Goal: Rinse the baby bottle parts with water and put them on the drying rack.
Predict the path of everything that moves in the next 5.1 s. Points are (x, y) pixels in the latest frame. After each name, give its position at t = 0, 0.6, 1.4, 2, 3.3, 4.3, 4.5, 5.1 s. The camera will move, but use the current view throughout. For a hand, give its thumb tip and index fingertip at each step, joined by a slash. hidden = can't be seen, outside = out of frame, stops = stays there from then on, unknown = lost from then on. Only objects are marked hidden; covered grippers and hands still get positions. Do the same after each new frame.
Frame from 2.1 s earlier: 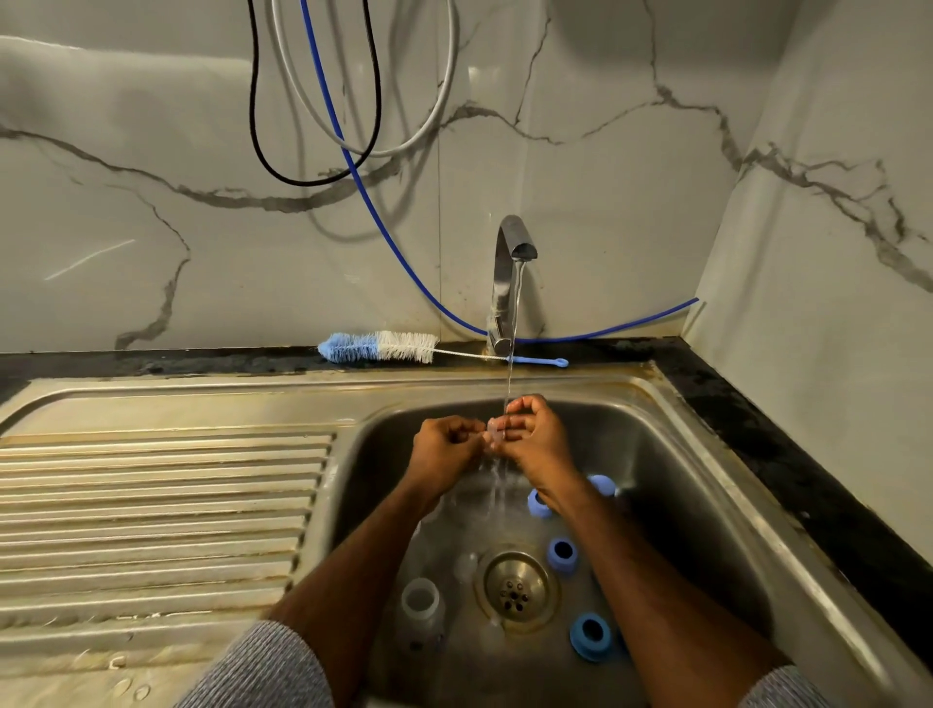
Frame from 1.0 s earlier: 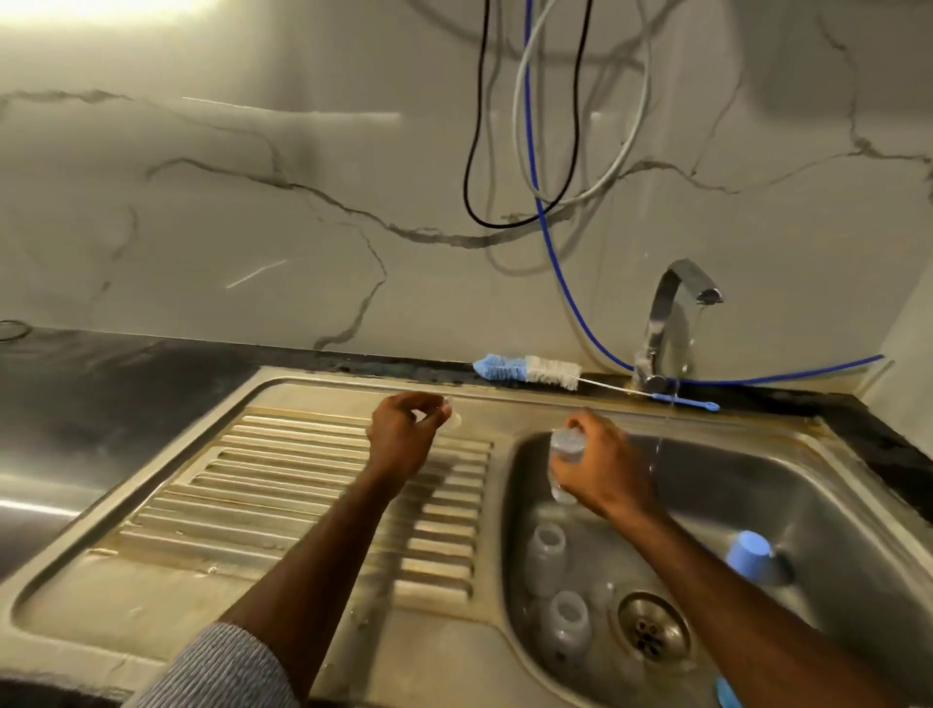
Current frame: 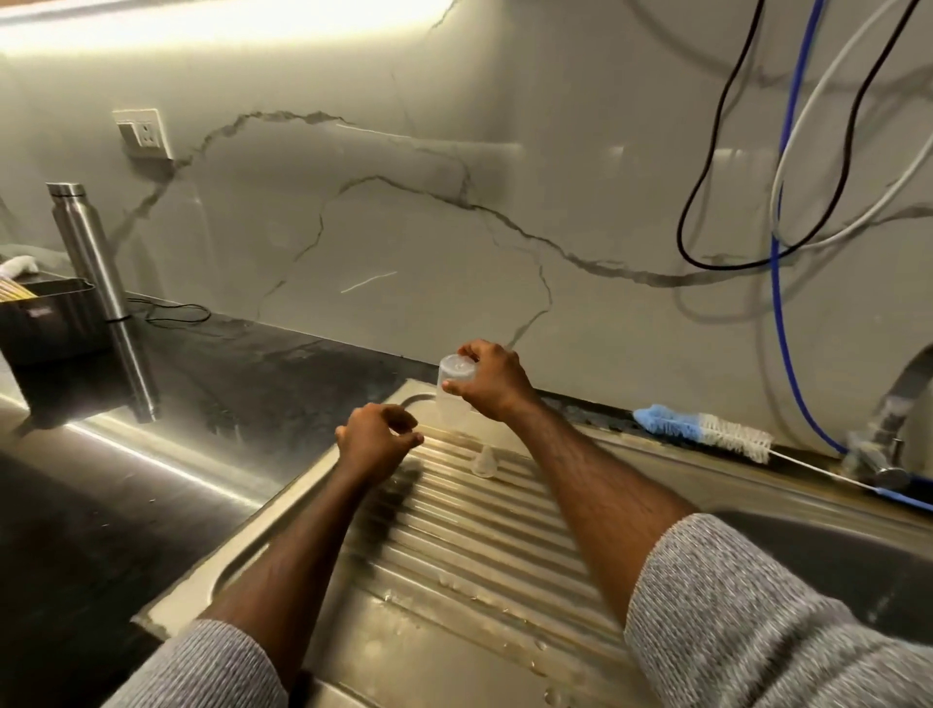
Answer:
clear bottle nipple: (484, 463) (484, 463) (491, 424) hidden (532, 431) stops
wide clear baby bottle: (455, 388) (435, 390) stops
blue screw ring: hidden hidden hidden hidden (880, 629) outside outside (927, 568)
left hand: (425, 429)/(418, 422) (423, 428)/(413, 419) (461, 430)/(452, 420) (506, 434)/(504, 432) (858, 627)/(850, 600) (923, 600)/(913, 565) (918, 577)/(912, 556) (894, 562)/(903, 550)
right hand: (443, 384)/(459, 352) (427, 391)/(437, 352) (490, 426)/(481, 413) (559, 441)/(554, 432) (862, 603)/(847, 614) (906, 545)/(886, 560) (913, 546)/(898, 556) (908, 543)/(892, 552)

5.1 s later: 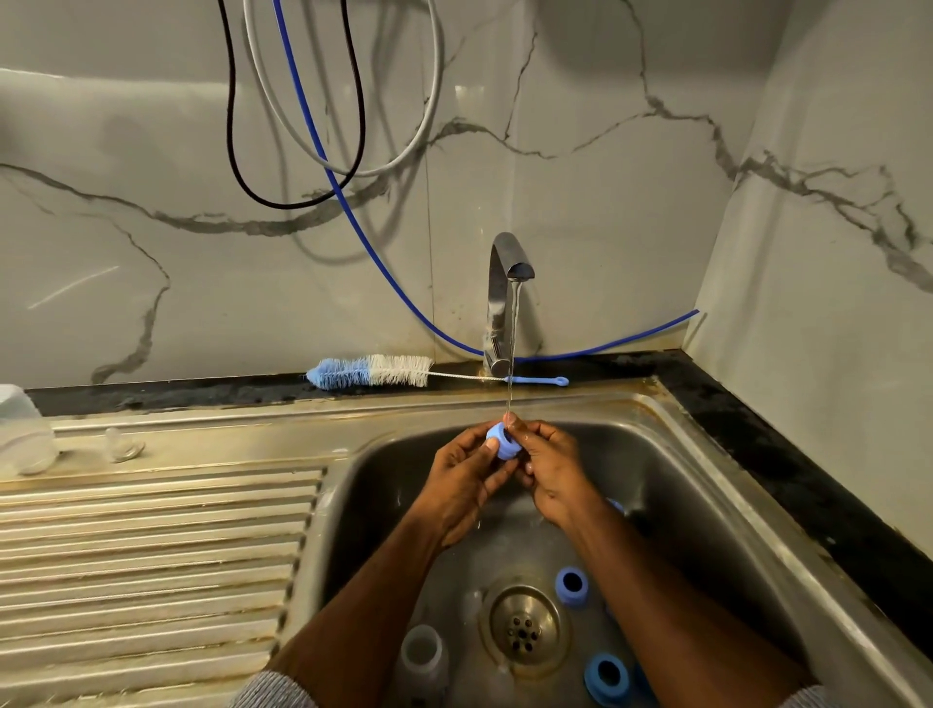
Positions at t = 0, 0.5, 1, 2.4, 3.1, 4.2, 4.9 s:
blue screw ring: (503, 441) (505, 449) (503, 459) (500, 442) (517, 470) (499, 449) (500, 471)
left hand: (493, 442)/(504, 428) (492, 440)/(511, 441) (491, 435)/(513, 463) (495, 442)/(507, 438) (521, 480)/(498, 449) (493, 473)/(495, 445) (490, 470)/(504, 486)
right hand: (506, 420)/(502, 431) (496, 424)/(508, 443) (504, 455)/(488, 442) (506, 437)/(496, 428) (528, 455)/(508, 469) (505, 468)/(494, 433) (509, 472)/(506, 473)

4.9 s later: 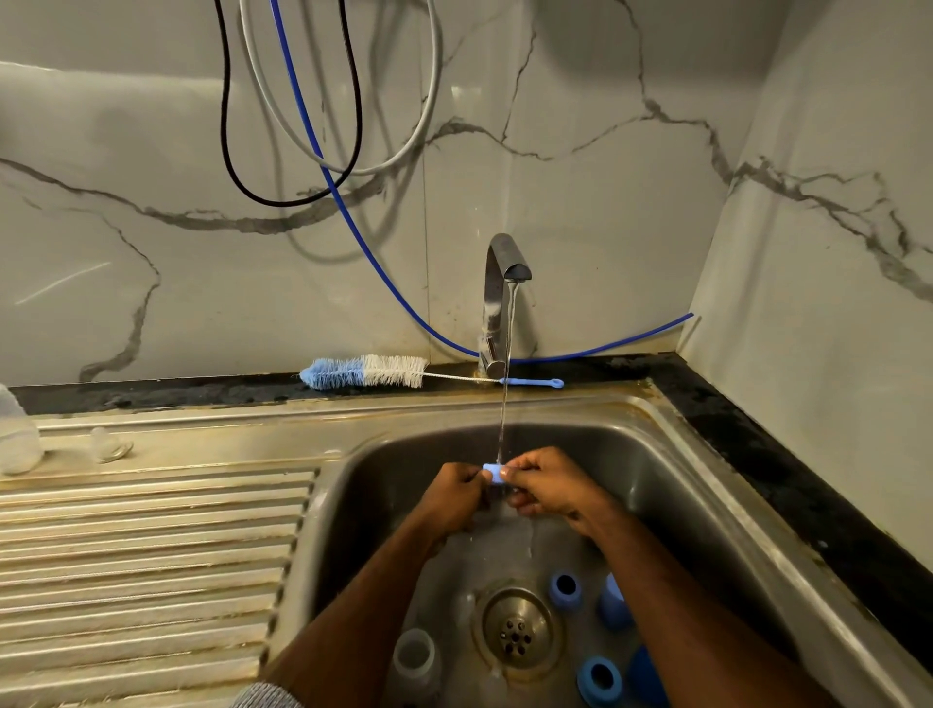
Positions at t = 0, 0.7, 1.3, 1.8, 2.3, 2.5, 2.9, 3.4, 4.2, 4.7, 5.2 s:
blue screw ring: (494, 473) (498, 460) (446, 481) (276, 444) (185, 441) stops
light blue bottle cap: (596, 528) (596, 528) (596, 528) (596, 528) (596, 528) (596, 528) (596, 528) (558, 507) (497, 475) (492, 472) (499, 446)
left hand: (484, 472)/(498, 488) (480, 468)/(499, 461) (384, 457)/(386, 453) (164, 469)/(161, 471) (117, 475)/(113, 474) (146, 461)/(142, 468) (404, 444)/(410, 449) (471, 479)/(476, 483) (502, 487)/(496, 478) (496, 493)/(496, 456) (485, 444)/(501, 440)
right hand: (503, 474)/(500, 475) (489, 483)/(489, 453) (440, 517)/(432, 473) (260, 468)/(273, 423) (171, 454)/(189, 420) (191, 450)/(205, 413) (473, 481)/(458, 485) (584, 525)/(570, 506) (500, 463)/(490, 442) (497, 443)/(479, 438) (518, 423)/(493, 417)

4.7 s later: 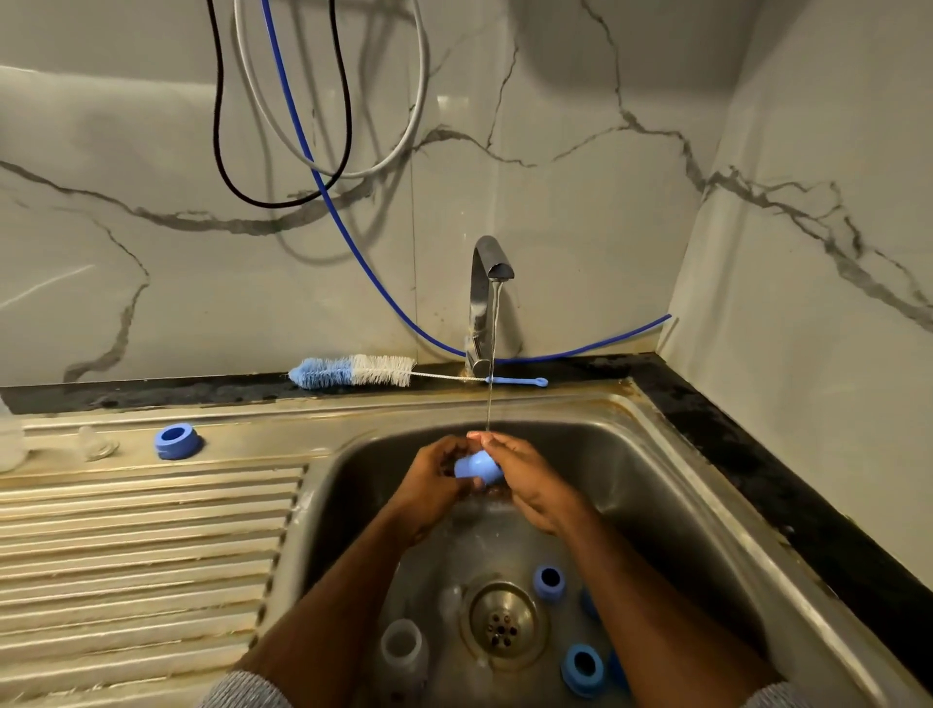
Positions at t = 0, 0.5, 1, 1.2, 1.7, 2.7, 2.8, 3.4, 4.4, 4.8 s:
light blue bottle cap: (478, 467) (484, 443) (480, 447) (471, 444) (488, 444) (477, 456) (484, 457) (488, 472) (492, 488) (492, 480)
left hand: (482, 488)/(482, 452) (471, 440)/(486, 436) (453, 434)/(484, 448) (442, 427)/(485, 446) (470, 430)/(497, 457) (466, 435)/(496, 456) (479, 438)/(494, 454) (490, 465)/(467, 437) (449, 480)/(458, 476) (451, 484)/(460, 481)
right hand: (483, 439)/(466, 434) (503, 419)/(479, 414) (493, 418)/(472, 418) (482, 423)/(465, 414) (497, 421)/(478, 414) (480, 423)/(470, 425) (489, 418)/(475, 428) (472, 493)/(469, 455) (484, 519)/(490, 486) (487, 506)/(490, 475)

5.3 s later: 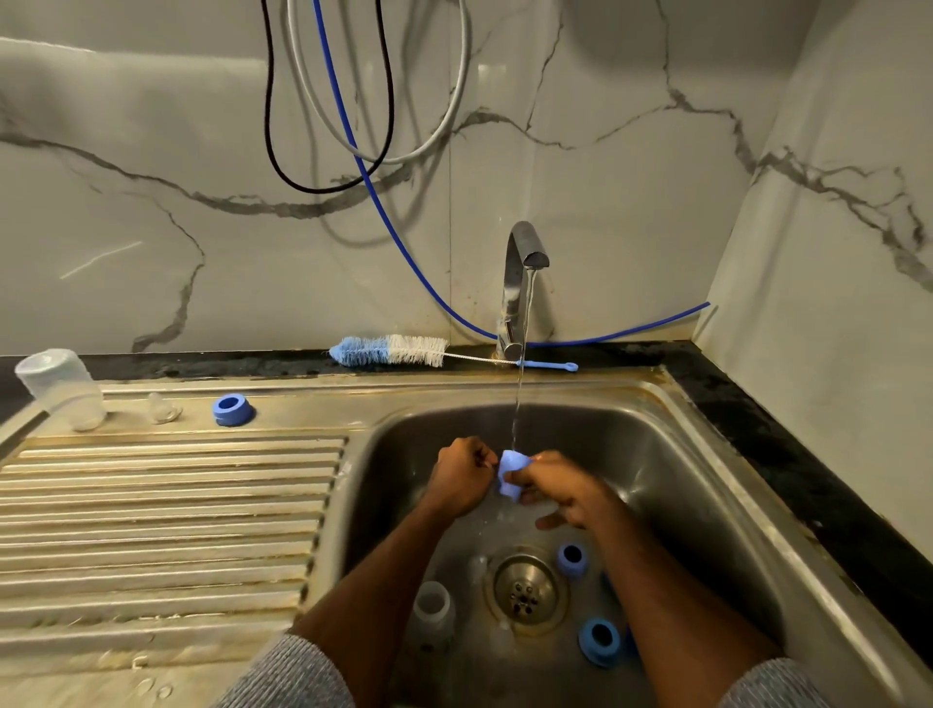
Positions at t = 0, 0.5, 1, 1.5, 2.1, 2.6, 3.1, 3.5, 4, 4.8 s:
light blue bottle cap: (513, 473) (485, 495) (320, 398) (313, 404) stops
small clear baby bottle: hidden (412, 548) (412, 548) (412, 548) (421, 526) (516, 450) (502, 426) (516, 431) (507, 428) (517, 424)
left hand: (482, 469)/(494, 470) (406, 433)/(411, 435) (254, 433)/(264, 437) (264, 441)/(285, 439) (420, 430)/(440, 428) (509, 481)/(497, 450) (483, 429)/(517, 435) (492, 428)/(521, 445) (519, 452)/(502, 428) (503, 419)/(527, 443)
right hand: (507, 481)/(513, 472) (483, 503)/(488, 479) (322, 413)/(320, 375) (330, 411)/(332, 369) (417, 543)/(416, 503) (533, 428)/(527, 441) (492, 419)/(501, 410) (523, 390)/(504, 408) (506, 398)/(504, 408) (519, 392)/(506, 407)

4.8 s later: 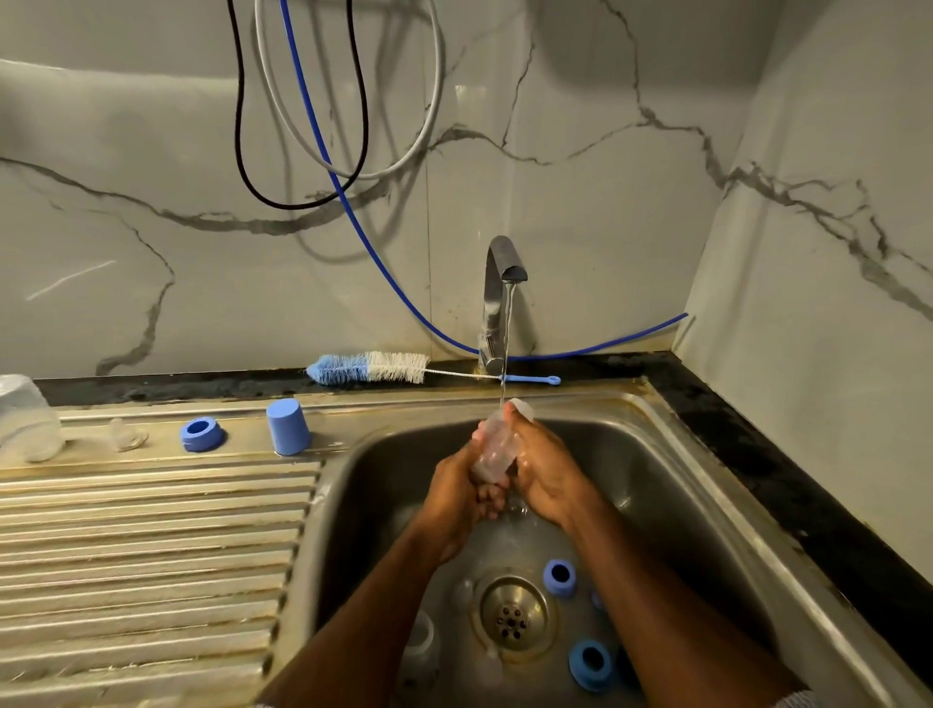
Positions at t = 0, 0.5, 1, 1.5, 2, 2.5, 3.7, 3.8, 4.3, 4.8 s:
small clear baby bottle: (500, 441) (488, 445) (490, 466) (491, 504) (492, 485) (488, 470) (500, 466) (499, 466) (451, 474) (385, 470)
left hand: (486, 436)/(511, 460) (487, 462)/(486, 458) (471, 502)/(463, 473) (465, 503)/(468, 478) (470, 500)/(472, 482) (476, 519)/(469, 479) (492, 459)/(503, 443) (491, 459)/(499, 443) (476, 454)/(439, 441) (319, 455)/(304, 469)
right hand: (502, 408)/(489, 423) (484, 431)/(498, 412) (482, 473)/(488, 439) (477, 488)/(490, 474) (478, 481)/(495, 456) (479, 468)/(497, 446) (505, 471)/(489, 500) (504, 471)/(487, 503) (474, 479)/(468, 469) (367, 493)/(396, 435)

